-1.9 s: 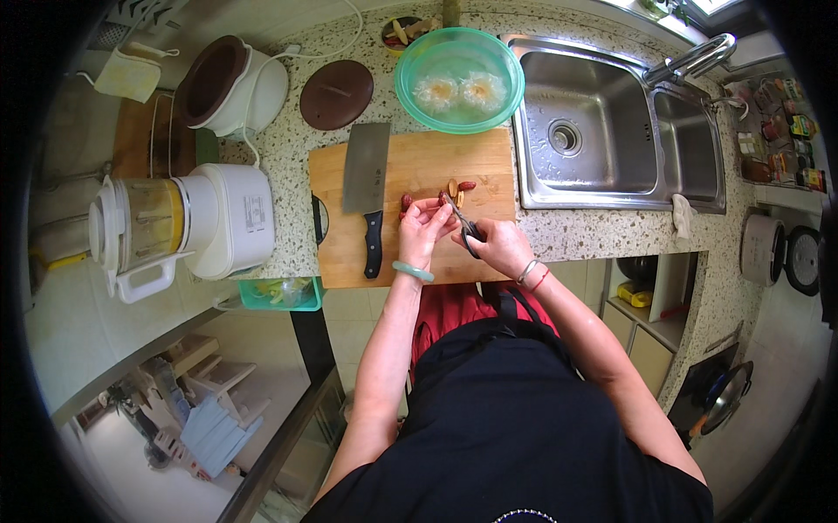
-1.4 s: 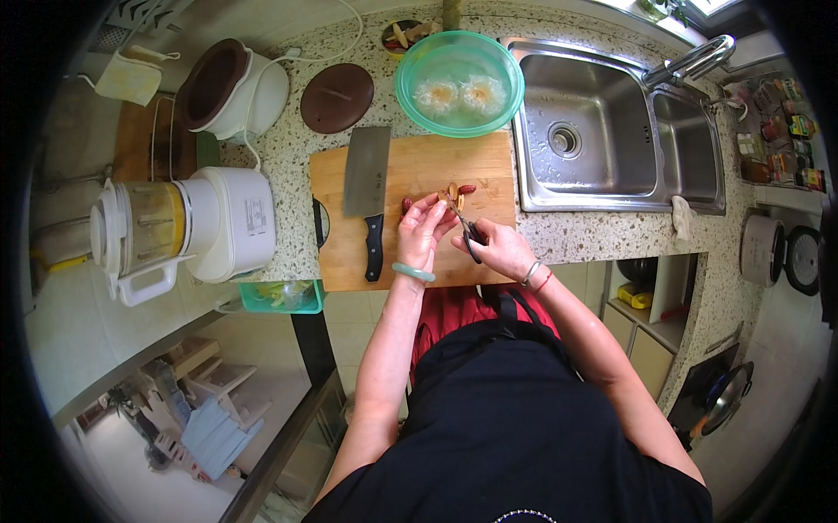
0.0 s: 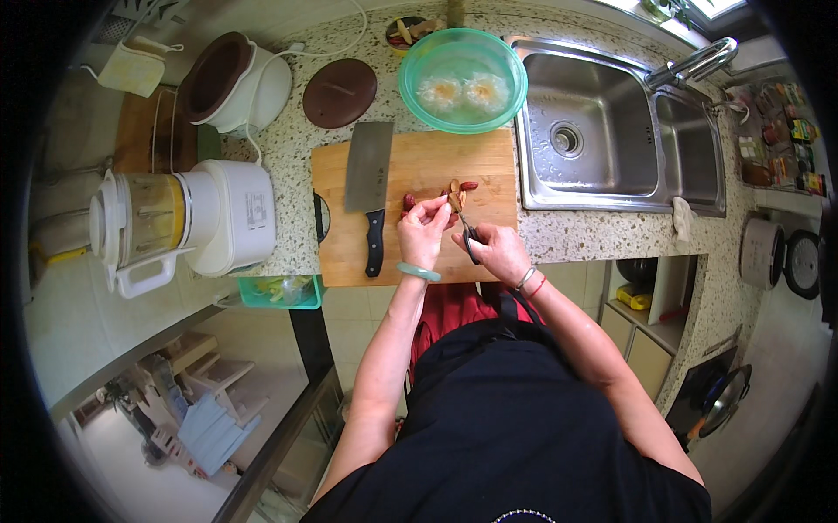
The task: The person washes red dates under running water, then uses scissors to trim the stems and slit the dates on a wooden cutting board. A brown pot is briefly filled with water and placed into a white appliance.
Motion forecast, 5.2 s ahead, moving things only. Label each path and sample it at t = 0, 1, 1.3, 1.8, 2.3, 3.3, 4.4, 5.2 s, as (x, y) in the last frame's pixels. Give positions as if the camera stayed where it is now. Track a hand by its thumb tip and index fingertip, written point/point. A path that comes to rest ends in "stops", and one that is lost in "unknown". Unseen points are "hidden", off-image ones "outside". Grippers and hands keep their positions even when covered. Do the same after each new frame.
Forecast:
red date: hidden hidden hidden hidden hidden (416, 212) (441, 194) (445, 199)
left hand: (446, 205)/(446, 197) (448, 209)/(448, 202) (448, 212)/(446, 205) (447, 214)/(445, 209) (444, 215)/(444, 209) (427, 214)/(412, 206) (437, 203)/(434, 187) (442, 206)/(439, 195)

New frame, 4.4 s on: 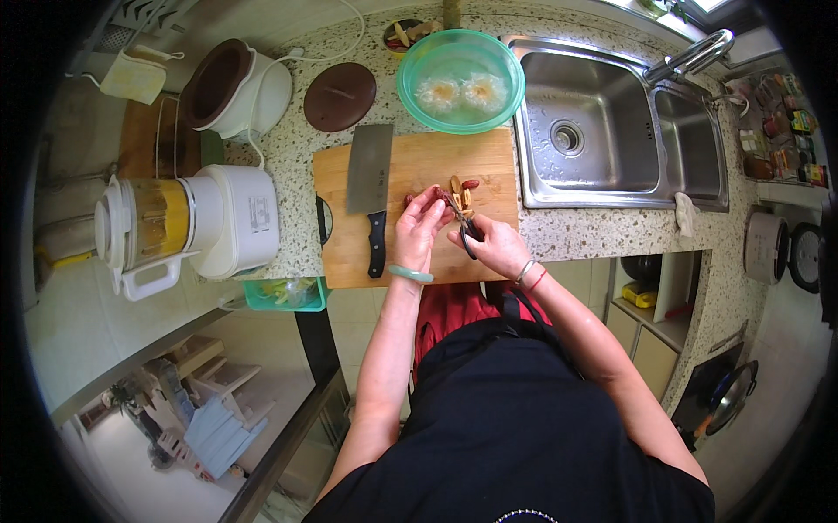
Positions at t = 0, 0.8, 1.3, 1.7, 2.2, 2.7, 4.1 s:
red date: (441, 195) (446, 199) (450, 202) (450, 202) (451, 207) (450, 212) (447, 204)
left hand: (437, 203)/(435, 187) (443, 206)/(440, 195) (445, 210)/(441, 199) (447, 212)/(442, 200) (448, 215)/(445, 205) (447, 218)/(443, 208) (439, 210)/(437, 200)

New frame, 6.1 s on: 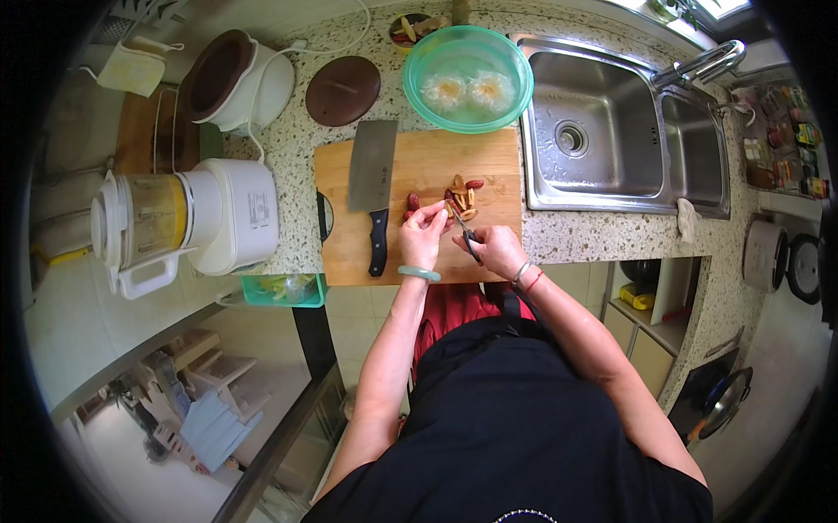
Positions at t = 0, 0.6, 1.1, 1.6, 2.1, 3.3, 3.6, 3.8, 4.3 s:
red date: (407, 214) (407, 214) (409, 216) (410, 217) (444, 204) (453, 204) (450, 205) (456, 206) (457, 208)
left hand: (443, 211)/(442, 203) (442, 214)/(452, 204) (430, 212)/(430, 203) (417, 221)/(407, 212) (446, 214)/(437, 195) (450, 208)/(442, 193) (449, 210)/(438, 202) (454, 212)/(444, 203) (453, 213)/(447, 204)

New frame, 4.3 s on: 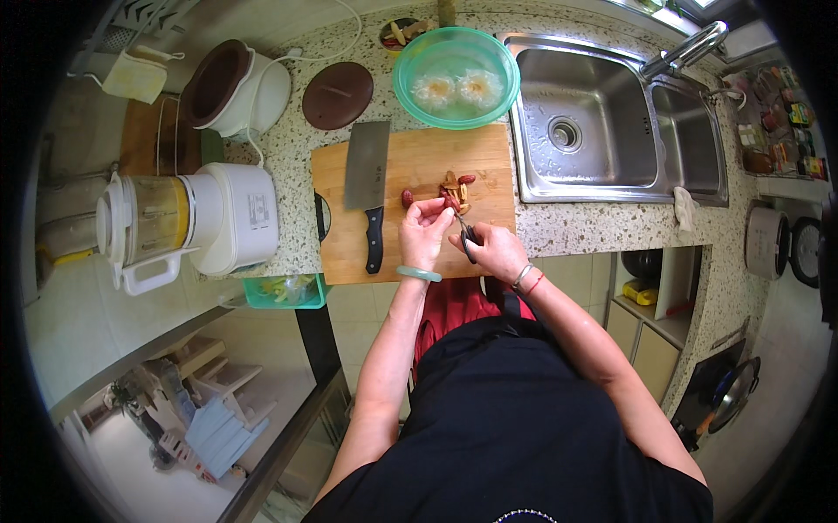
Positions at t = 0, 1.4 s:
left hand: (448, 209)/(441, 201) (446, 219)/(457, 206)

